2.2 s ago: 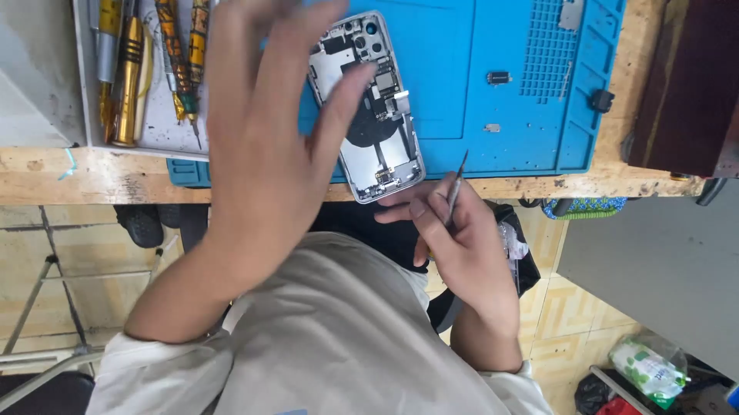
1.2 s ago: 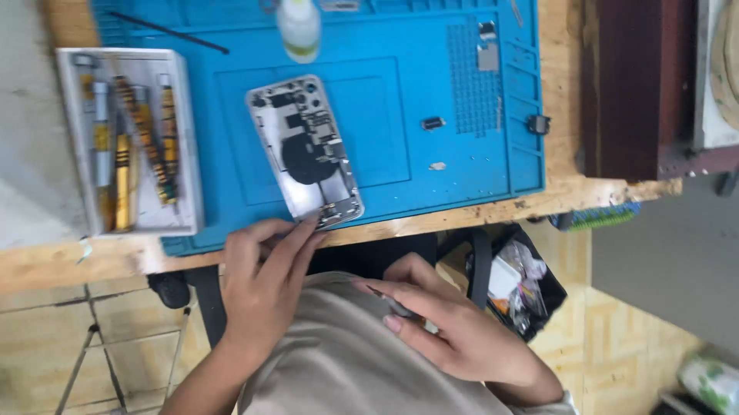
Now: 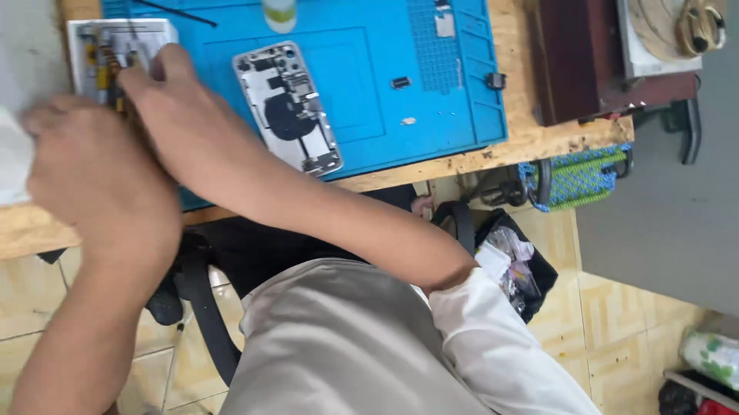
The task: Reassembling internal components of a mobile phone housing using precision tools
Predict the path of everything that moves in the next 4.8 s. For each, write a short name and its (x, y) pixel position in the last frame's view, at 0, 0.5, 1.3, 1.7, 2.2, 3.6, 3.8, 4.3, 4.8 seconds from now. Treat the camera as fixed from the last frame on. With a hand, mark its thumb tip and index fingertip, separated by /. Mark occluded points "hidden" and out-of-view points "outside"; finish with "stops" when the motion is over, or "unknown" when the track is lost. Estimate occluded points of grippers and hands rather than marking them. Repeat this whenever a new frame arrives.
silver and gold precision screwdriver: (102, 76) (262, 89) (507, 109) (476, 107) (500, 93) (350, 102) stops
metal tweezers: (135, 46) (168, 39) hidden hidden hidden hidden hidden hidden hidden
right hand: (130, 113)/(129, 99) (126, 128)/(102, 107) (475, 111)/(546, 61) (455, 115)/(501, 64) (469, 93)/(549, 47) (308, 104)/(377, 50) (310, 106)/(376, 50) (332, 106)/(383, 51) (316, 98)/(373, 50)

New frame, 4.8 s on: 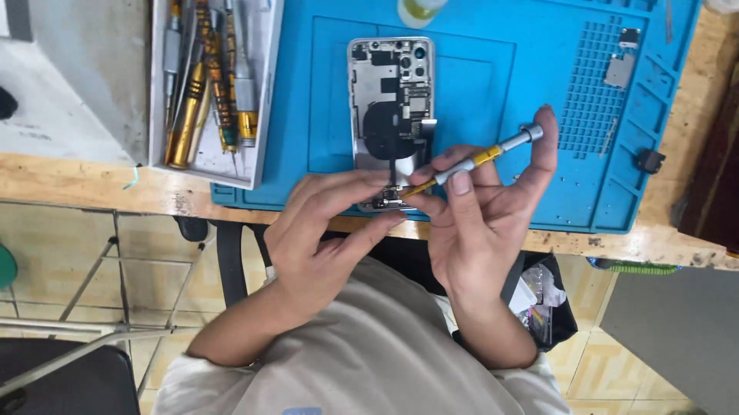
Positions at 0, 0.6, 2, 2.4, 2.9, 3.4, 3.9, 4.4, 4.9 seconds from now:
silver and gold precision screwdriver: (479, 159) (475, 164) (473, 185) (470, 181) (511, 190) (587, 254) (612, 262) (591, 255) (591, 253)
left hand: (404, 215)/(380, 185) (376, 204)/(371, 194) (379, 212)/(367, 193) (380, 212)/(367, 188) (340, 304)/(375, 281) (419, 303)/(416, 283) (463, 230)/(456, 221) (533, 230)/(531, 216) (531, 225)/(527, 213)
right hand: (459, 177)/(546, 118) (445, 179)/(555, 131) (439, 193)/(572, 168) (437, 190)/(565, 160) (478, 192)/(607, 182) (561, 244)/(668, 276) (590, 249)/(685, 287) (571, 244)/(667, 278) (571, 242)/(665, 276)

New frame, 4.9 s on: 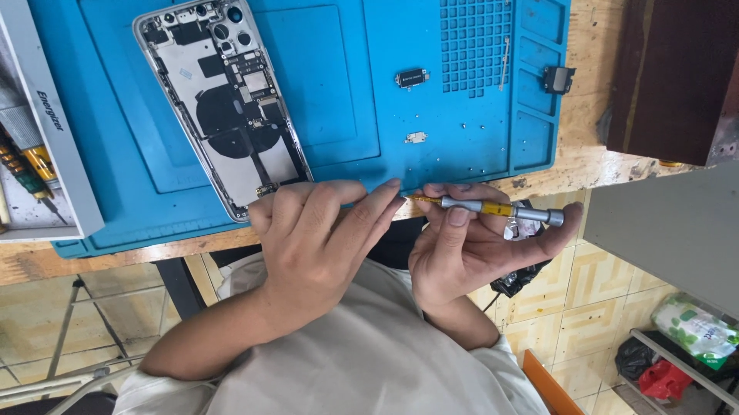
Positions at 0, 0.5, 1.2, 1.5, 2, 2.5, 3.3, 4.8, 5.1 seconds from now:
silver and gold precision screwdriver: (490, 207) (491, 209) (625, 225) (583, 180) (579, 171) (615, 202) (327, 175) (329, 212) (241, 217)
left hand: (402, 198)/(392, 185) (396, 196)/(403, 197) (430, 170)/(453, 181) (439, 170)/(451, 176) (434, 170)/(450, 173) (327, 221)/(297, 196) (182, 245)/(146, 224) (181, 253)/(123, 212) (198, 235)/(163, 225)
right hand: (463, 202)/(570, 215) (462, 204)/(570, 215) (598, 203)/(713, 261) (543, 167)/(683, 183) (543, 162)/(678, 167) (575, 204)/(720, 207) (279, 201)/(431, 135) (290, 210)/(435, 217) (255, 203)/(233, 226)

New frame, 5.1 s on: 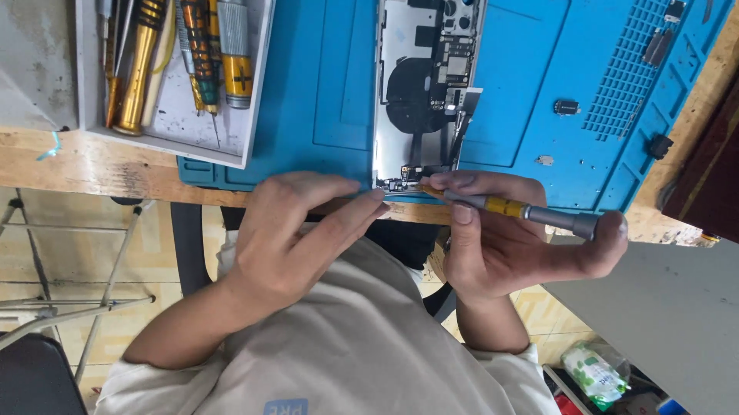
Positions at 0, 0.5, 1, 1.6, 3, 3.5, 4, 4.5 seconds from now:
silver and gold precision screwdriver: (506, 207) (481, 205) (455, 219) (438, 225) (449, 245) (736, 312) (714, 249) (737, 253)
left hand: (379, 206)/(376, 189) (372, 191)/(387, 183) (363, 187)/(381, 185) (361, 188)/(370, 187) (420, 224)/(420, 215) (430, 233)/(421, 224) (570, 267)/(582, 262) (582, 285)/(585, 239)
right hand: (467, 192)/(603, 224) (450, 198)/(553, 236) (437, 202)/(512, 253) (417, 210)/(483, 250) (438, 269)/(439, 211) (668, 266)/outside (666, 225)/outside (715, 257)/outside

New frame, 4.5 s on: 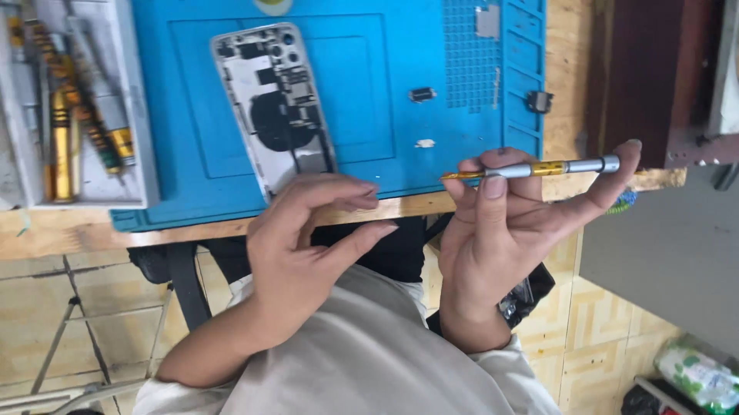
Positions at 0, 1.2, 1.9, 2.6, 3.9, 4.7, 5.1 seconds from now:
silver and gold precision screwdriver: (540, 168) (376, 154) (332, 179) (302, 183) (254, 200) (312, 230) (456, 287)
left hand: (390, 228)/(366, 187) (264, 198)/(244, 183) (246, 207)/(229, 199) (235, 192)/(232, 190) (226, 197)/(227, 200) (218, 284)/(216, 264) outside/(359, 413)
right hand: (496, 174)/(628, 161) (311, 176)/(483, 126) (322, 180)/(363, 162) (306, 184)/(301, 179) (262, 207)/(243, 209) (284, 214)/(283, 208) (437, 298)/(521, 309)

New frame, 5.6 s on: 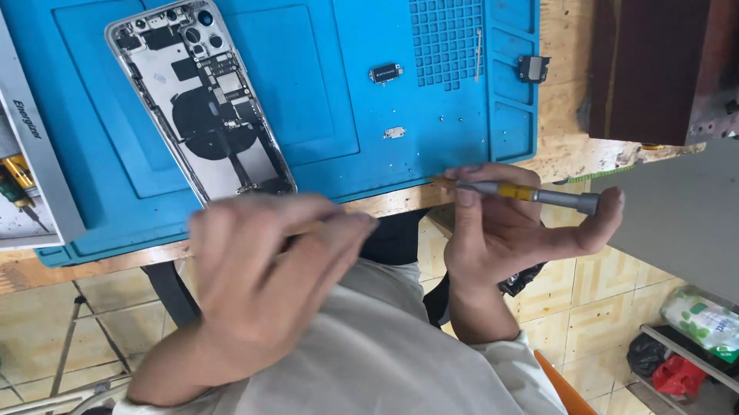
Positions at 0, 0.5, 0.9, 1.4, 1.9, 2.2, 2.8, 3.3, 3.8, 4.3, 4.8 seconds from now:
silver and gold precision screwdriver: (517, 193) (504, 182) (511, 178) (516, 180) (515, 181) (510, 180) (500, 175) stops
small silver metal bracket: (395, 133) (395, 133) (395, 133) (395, 133) (398, 134) (325, 163) (179, 222) (231, 215) (232, 214) stops
left hand: (364, 223)/(355, 217) (370, 271)/(369, 263) (312, 228)/(298, 228) (391, 147)/(374, 149) (388, 141)/(371, 152) (345, 152)/(350, 180) (132, 243)/(118, 238) (187, 236)/(178, 230) (191, 233)/(183, 227) (191, 226)/(185, 221) (194, 226)/(187, 223)
right hand: (470, 176)/(606, 202) (458, 169)/(596, 187) (465, 168)/(613, 173) (474, 173)/(616, 176) (469, 174)/(611, 180) (468, 176)/(576, 202) (465, 173)/(545, 183) (465, 171)/(543, 179) (466, 169)/(542, 178) (466, 169)/(542, 176) (463, 169)/(535, 176)

